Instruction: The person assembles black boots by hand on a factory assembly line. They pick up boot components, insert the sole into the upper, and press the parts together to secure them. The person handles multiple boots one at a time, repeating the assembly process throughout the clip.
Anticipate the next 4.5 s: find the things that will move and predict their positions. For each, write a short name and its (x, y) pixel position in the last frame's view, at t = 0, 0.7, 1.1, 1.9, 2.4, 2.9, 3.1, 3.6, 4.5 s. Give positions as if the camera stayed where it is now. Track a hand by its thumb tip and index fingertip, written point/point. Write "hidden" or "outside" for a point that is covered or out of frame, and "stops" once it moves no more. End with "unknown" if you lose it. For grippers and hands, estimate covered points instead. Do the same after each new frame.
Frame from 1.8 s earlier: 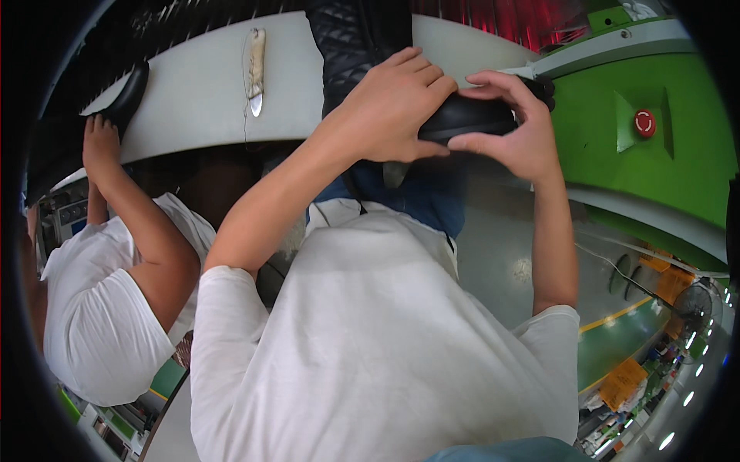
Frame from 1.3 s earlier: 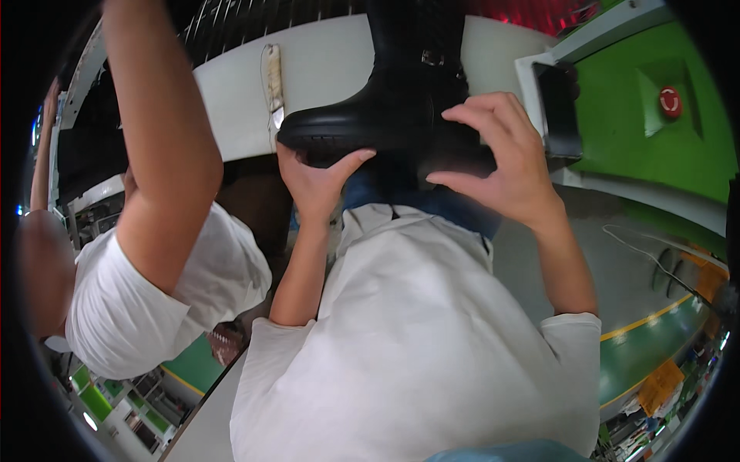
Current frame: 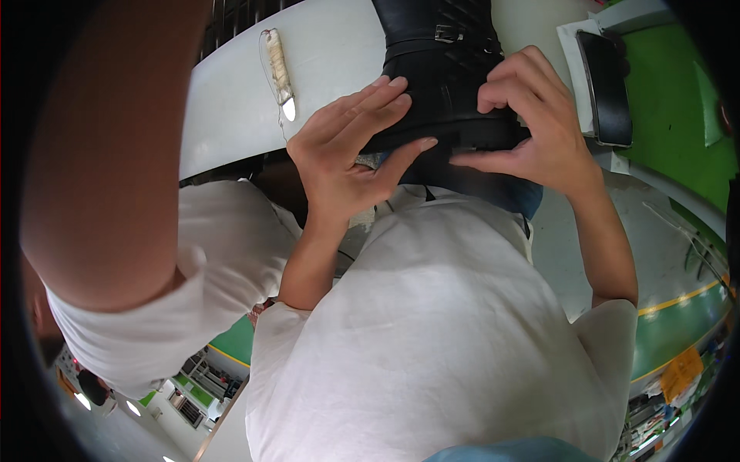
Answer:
black quilted boot with buckles: (439, 69) (435, 58) (457, 55) (532, 170) (594, 100) (534, 22) hidden hidden hidden
left hand: (415, 140)/(401, 101) (428, 142)/(403, 110) (410, 182)/(360, 126) (407, 17)/outside (453, 19)/outside (391, 98)/(257, 100) (250, 36)/(77, 128) unknown
right hand: (464, 149)/(488, 109) (485, 81)/(514, 21) (484, 75)/(487, 44) (479, 158)/(513, 84) (512, 117)/(534, 77) (418, 141)/(414, 60) (401, 114)/(371, 42) (449, 65)/(441, 6) (467, 49)/(461, 30)

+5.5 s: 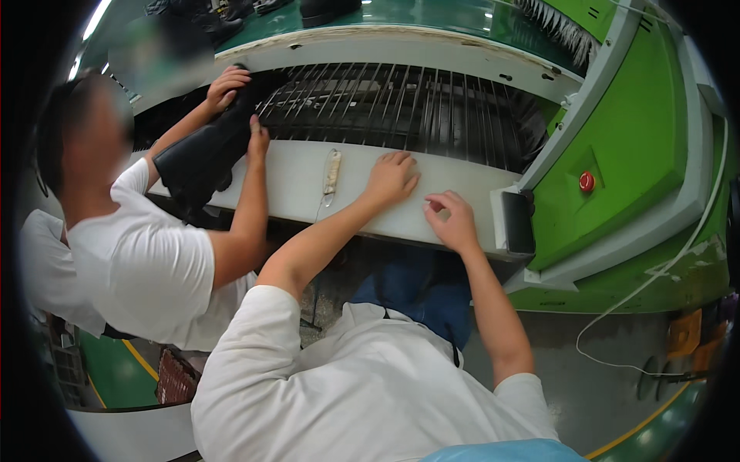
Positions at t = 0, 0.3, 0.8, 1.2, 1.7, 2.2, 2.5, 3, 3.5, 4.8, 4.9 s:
left hand: (418, 176)/(415, 162) (416, 179)/(413, 164) (379, 275)/(383, 263) (340, 369)/(337, 354) (347, 388)/(343, 371) (366, 332)/(364, 308) (385, 324)/(392, 306) (405, 327)/(420, 311) (454, 148)/(455, 136) (529, 1)/outside outside
right hand: (430, 208)/(431, 200) (427, 212)/(428, 204) (481, 298)/(482, 294) (448, 323)/(447, 321) (446, 337)/(446, 335) (460, 355)/(461, 355) (447, 332)/(454, 335) (426, 316)/(434, 315) (426, 286)/(433, 280) (428, 231)/(433, 229) (428, 231)/(433, 229)

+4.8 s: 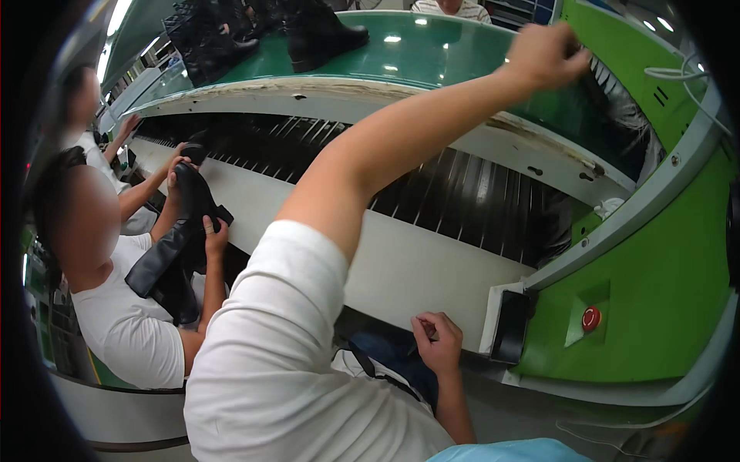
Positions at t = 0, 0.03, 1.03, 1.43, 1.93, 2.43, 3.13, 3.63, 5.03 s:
black rubber sole: (575, 58) (578, 70) (388, 273) (381, 273) stops
black quilted boot upper with buckles: hidden hidden hidden hidden hidden hidden (470, 214) (457, 247) (435, 268)
left hand: (588, 66)/(574, 54) (577, 51)/(560, 39) (450, 238)/(449, 235) (440, 239)/(438, 236) (430, 238)/(427, 232) (435, 238)/(429, 234) (436, 254)/(440, 206) (450, 287)/(455, 203) (449, 218)/(476, 217)
right hand: (417, 319)/(423, 319) (418, 319)/(423, 318) (534, 231)/(571, 228) (538, 236)/(559, 240) (527, 226)/(550, 226) (538, 237)/(558, 240) (480, 181)/(473, 191) (492, 171)/(471, 186) (486, 245)/(499, 218)

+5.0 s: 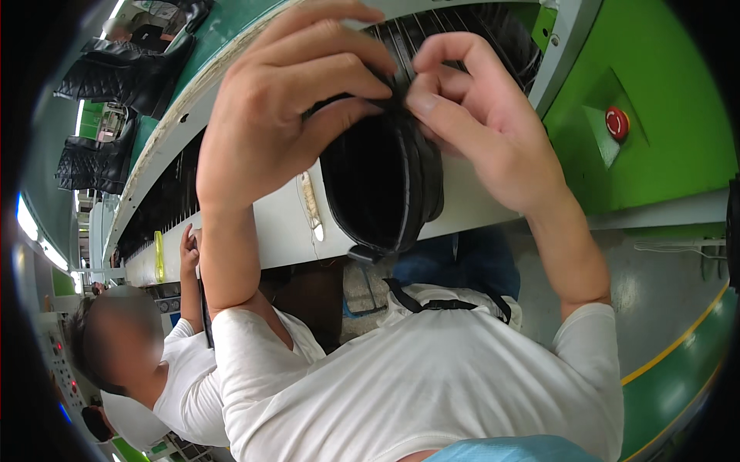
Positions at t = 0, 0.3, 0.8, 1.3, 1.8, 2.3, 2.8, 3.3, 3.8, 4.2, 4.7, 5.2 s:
black rubber sole: (363, 200) (363, 200) (363, 200) (363, 200) (363, 200) (363, 200) (363, 200) (371, 184) (358, 169) (335, 136) (348, 134) (347, 136)
black quilted boot upper with buckles: (382, 173) (380, 166) (405, 169) (508, 216) (512, 263) (466, 236) (512, 229) (523, 227) (496, 239) (435, 259) stops
left hand: (357, 108)/(382, 82) (359, 116)/(367, 95) (348, 127)/(345, 112) (465, 186)/(461, 163) (494, 144)/(426, 72) (477, 126)/(448, 90) (393, 94)/(386, 81) (357, 115)/(361, 113) (348, 103)/(354, 92) (356, 160)/(362, 106) (392, 162)/(368, 111) (390, 163)/(366, 114)
right hand: (421, 105)/(416, 65) (449, 145)/(453, 124) (454, 156)/(456, 141) (431, 129)/(418, 125) (477, 141)/(453, 136) (496, 154)/(453, 142) (487, 135)/(426, 158) (492, 130)/(432, 164) (505, 150)/(425, 176) (473, 193)/(411, 209) (468, 192)/(410, 211) (467, 192)/(411, 214)

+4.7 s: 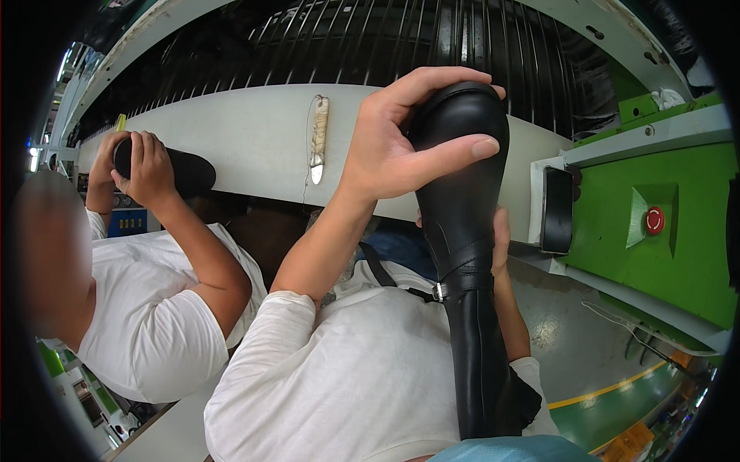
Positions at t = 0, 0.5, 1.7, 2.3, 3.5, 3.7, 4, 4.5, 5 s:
black rubber sole: (457, 89) (454, 90) (458, 129) (429, 137) (432, 185) (431, 198) (441, 254) (428, 243) (419, 241)
black quilted boot upper with buckles: (467, 260) (467, 262) (470, 288) (463, 283) (514, 258) (522, 202) (478, 153) (447, 174) (442, 169)
left hand: (487, 146)/(484, 78) (485, 146)/(482, 80) (485, 209)/(490, 115) (452, 214)/(443, 124) (414, 240)/(415, 183) (405, 262)/(400, 176) (403, 268)/(407, 208) (419, 256)/(411, 205) (420, 251)/(415, 206)
right hand: (515, 205)/(435, 191) (511, 203)/(433, 193) (507, 245)/(453, 191) (469, 230)/(467, 208) (522, 220)/(508, 183) (526, 213)/(525, 159) (523, 167)/(517, 170) (441, 253)/(432, 227) (440, 243)/(432, 236)

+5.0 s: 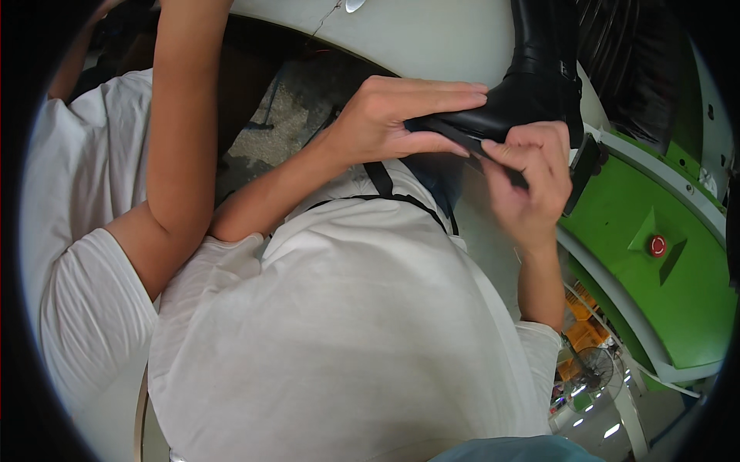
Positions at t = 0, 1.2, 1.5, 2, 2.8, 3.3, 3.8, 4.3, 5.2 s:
black rubber sole: (474, 144) (498, 150) (498, 149) (499, 163) (553, 213) (644, 196) (624, 129) (626, 132) (618, 117)
black quilted boot upper with buckles: (538, 81) (548, 90) (552, 87) (546, 79) (600, 133) (648, 107) (617, 51) (621, 50) (635, 37)
left hand: (456, 153)/(480, 99) (494, 166)/(517, 117) (493, 165)/(512, 116) (501, 171)/(508, 126) (498, 190)/(528, 148) (625, 126)/(687, 100) (639, 106)/(647, 36) (636, 110)/(651, 47) (679, 63)/(640, 22)
right hand: (483, 154)/(492, 147) (505, 160)/(529, 153) (517, 159)/(533, 152) (507, 159)/(529, 109) (615, 153)/(641, 119) (698, 200)/(704, 160) (659, 130)/(637, 80) (652, 121)/(641, 85) (598, 129)/(641, 99)

